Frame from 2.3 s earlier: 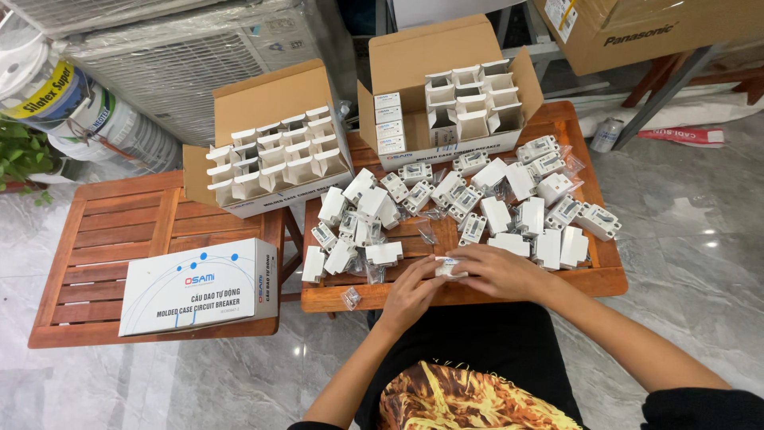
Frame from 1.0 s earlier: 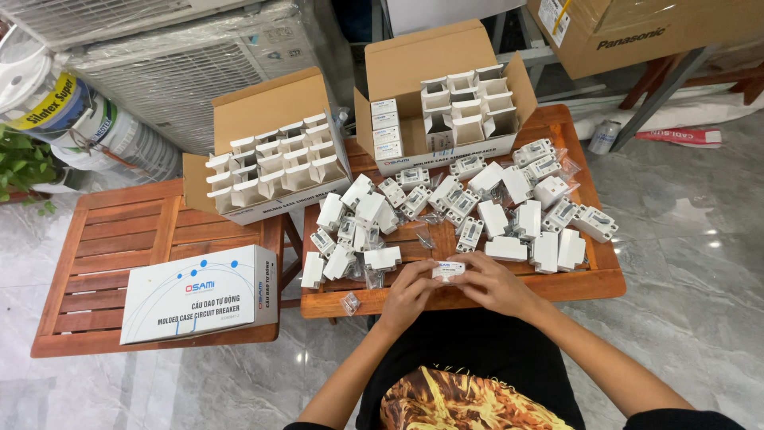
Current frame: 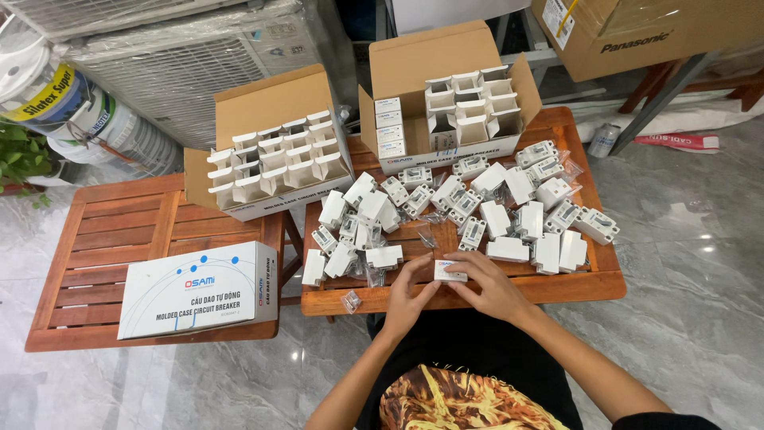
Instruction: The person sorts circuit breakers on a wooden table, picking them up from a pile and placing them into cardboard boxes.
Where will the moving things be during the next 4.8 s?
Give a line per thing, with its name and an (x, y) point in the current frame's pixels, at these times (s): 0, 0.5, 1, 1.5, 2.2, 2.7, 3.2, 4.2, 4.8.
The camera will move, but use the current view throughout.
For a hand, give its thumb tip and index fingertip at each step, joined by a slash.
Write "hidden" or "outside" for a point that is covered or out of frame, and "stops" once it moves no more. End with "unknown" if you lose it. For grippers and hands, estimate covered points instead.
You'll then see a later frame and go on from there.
small white labeled box: (450, 271) (449, 271) (450, 273) (449, 275) (451, 275) (449, 273) (450, 274) (415, 82) (412, 90)
left hand: (442, 282)/(434, 260) (444, 279)/(438, 254) (440, 282)/(440, 249) (442, 285)/(437, 254) (441, 278)/(443, 285) (448, 283)/(449, 264) (443, 282)/(447, 280) (413, 89)/(420, 66) (414, 95)/(415, 74)
right hand: (449, 284)/(443, 271) (448, 277)/(440, 265) (445, 276)/(433, 258) (443, 283)/(432, 265) (442, 282)/(428, 266) (446, 297)/(438, 255) (450, 287)/(446, 280) (434, 123)/(430, 104) (433, 147)/(431, 139)

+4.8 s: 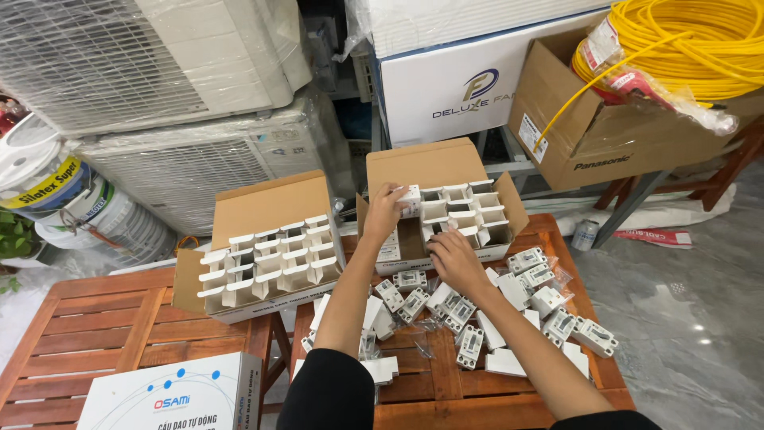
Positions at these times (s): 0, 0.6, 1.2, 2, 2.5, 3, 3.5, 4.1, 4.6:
small white labeled box: (408, 199) (407, 214) stops
white circuit breaker: (469, 346) (469, 346) (469, 346) (469, 346) (471, 348) (451, 370) (464, 394) (461, 401) (473, 408)
left hand: (410, 203)/(411, 185) (402, 217)/(400, 210) (399, 221)/(405, 203) outside outside (458, 386)/(443, 348) (437, 366)/(473, 340) (433, 374)/(471, 349) (452, 382)/(484, 358)
right hand: (430, 253)/(427, 246) (426, 254)/(426, 249) (464, 287)/(461, 273) (487, 373)/(483, 359) (476, 336)/(476, 336) (479, 367)/(475, 363) (484, 426)/(477, 402) (469, 429)/(477, 377) (487, 415)/(490, 394)

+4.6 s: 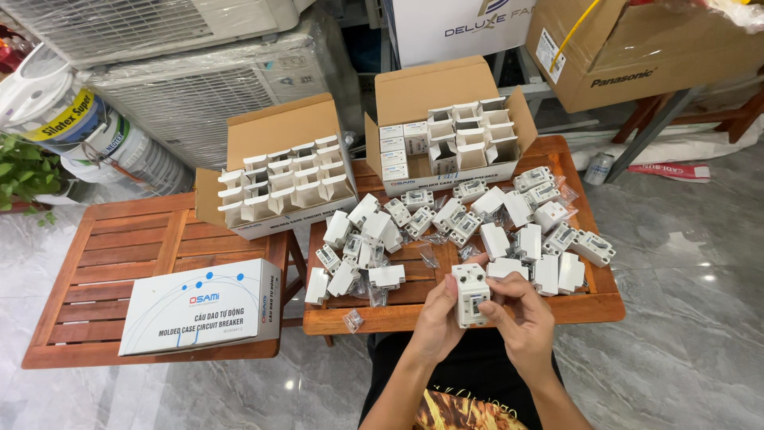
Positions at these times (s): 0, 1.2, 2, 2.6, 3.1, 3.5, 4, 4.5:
white circuit breaker: (472, 295) (464, 289) (457, 287) (456, 288) (458, 292) stops
left hand: (453, 274)/(485, 258) (446, 269)/(477, 255) (439, 280)/(461, 252) stops
right hand: (484, 303)/(488, 285) (473, 317)/(469, 282) (472, 313)/(475, 284) (470, 317)/(474, 287) (467, 319)/(474, 285) (482, 308)/(478, 279) (494, 298)/(475, 277) (480, 311)/(475, 283)

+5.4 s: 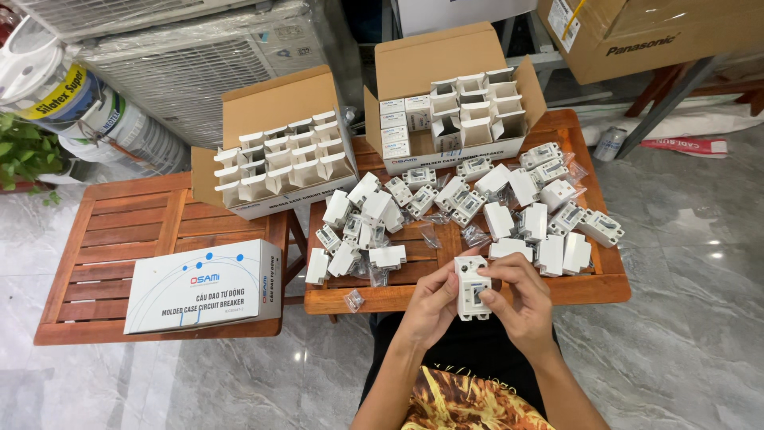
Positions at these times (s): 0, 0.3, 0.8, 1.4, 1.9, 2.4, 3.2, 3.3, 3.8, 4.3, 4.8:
white circuit breaker: (473, 288) (467, 280) (466, 280) (471, 279) (469, 267) (462, 272) (464, 274) stops
left hand: (458, 278)/(476, 252) (453, 267)/(474, 249) (452, 266)/(472, 248) (453, 266)/(473, 256) (458, 283)/(451, 236) (466, 298)/(436, 236) (469, 297)/(443, 244) (469, 300)/(443, 244) (479, 301)/(443, 247) (473, 295)/(448, 247) (478, 299)/(448, 246)
right hand: (483, 291)/(480, 271) (492, 285)/(483, 261) (488, 292)/(482, 259) (465, 311)/(473, 275) (486, 292)/(487, 262) (487, 287)/(482, 258) (492, 291)/(484, 259) (492, 291)/(487, 253) (490, 287)/(481, 263) (491, 292)/(486, 259) (493, 293)/(486, 261)

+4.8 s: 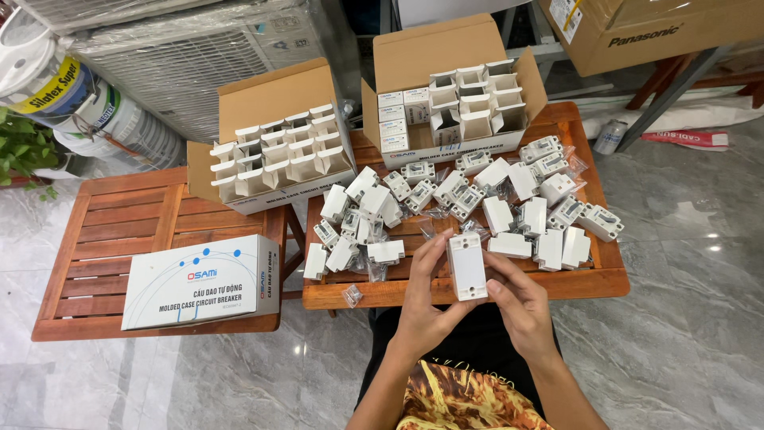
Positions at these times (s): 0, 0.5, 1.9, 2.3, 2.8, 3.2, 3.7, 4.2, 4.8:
white circuit breaker: (468, 266) (467, 265) (472, 270) (475, 271) (474, 273) (478, 273) (483, 286) stops
left hand: (476, 292)/(446, 239) (476, 293)/(438, 236) (486, 307)/(453, 241) (475, 298)/(454, 235) (472, 296)/(454, 242) (478, 306)/(472, 262) (467, 292)/(470, 265) (461, 288)/(466, 267) (459, 286)/(466, 266)
right hand: (491, 286)/(484, 254) (491, 284)/(483, 254) (490, 280)/(477, 256) (495, 277)/(477, 255) (492, 280)/(472, 255) (477, 295)/(479, 258) stops

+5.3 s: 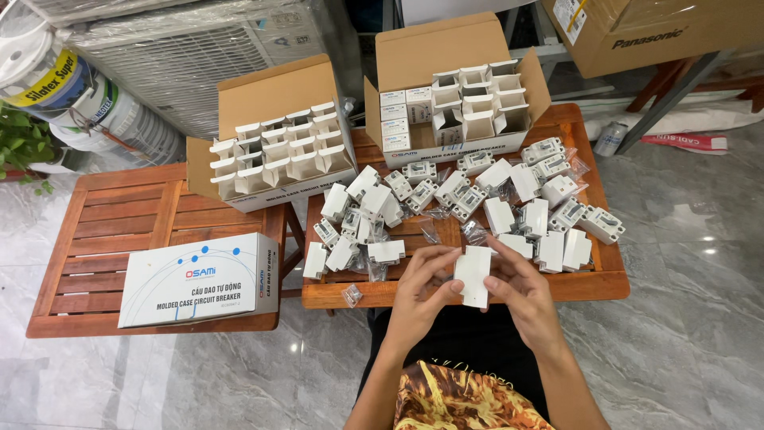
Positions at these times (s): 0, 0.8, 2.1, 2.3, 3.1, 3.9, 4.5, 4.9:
white circuit breaker: (473, 276) (471, 284) (476, 280) (476, 279) (519, 277) (530, 276) (473, 249) (473, 253)
small open white box: (446, 125) (446, 125) (446, 125) (446, 125) (446, 125) (449, 113) (454, 270) (456, 278)
left hand: (462, 280)/(458, 250) (471, 302)/(463, 250) (483, 313)/(458, 240) (474, 308)/(460, 244) (452, 142)/(442, 124) (446, 129)/(434, 119) (455, 275)/(452, 254) (452, 285)/(444, 265)
right hand: (486, 282)/(493, 234) (490, 262)/(475, 271) (492, 265)/(475, 255) (496, 267)/(478, 252) (520, 272)/(525, 253) (535, 271)/(541, 252) (487, 261)/(483, 228) (483, 256)/(482, 238)

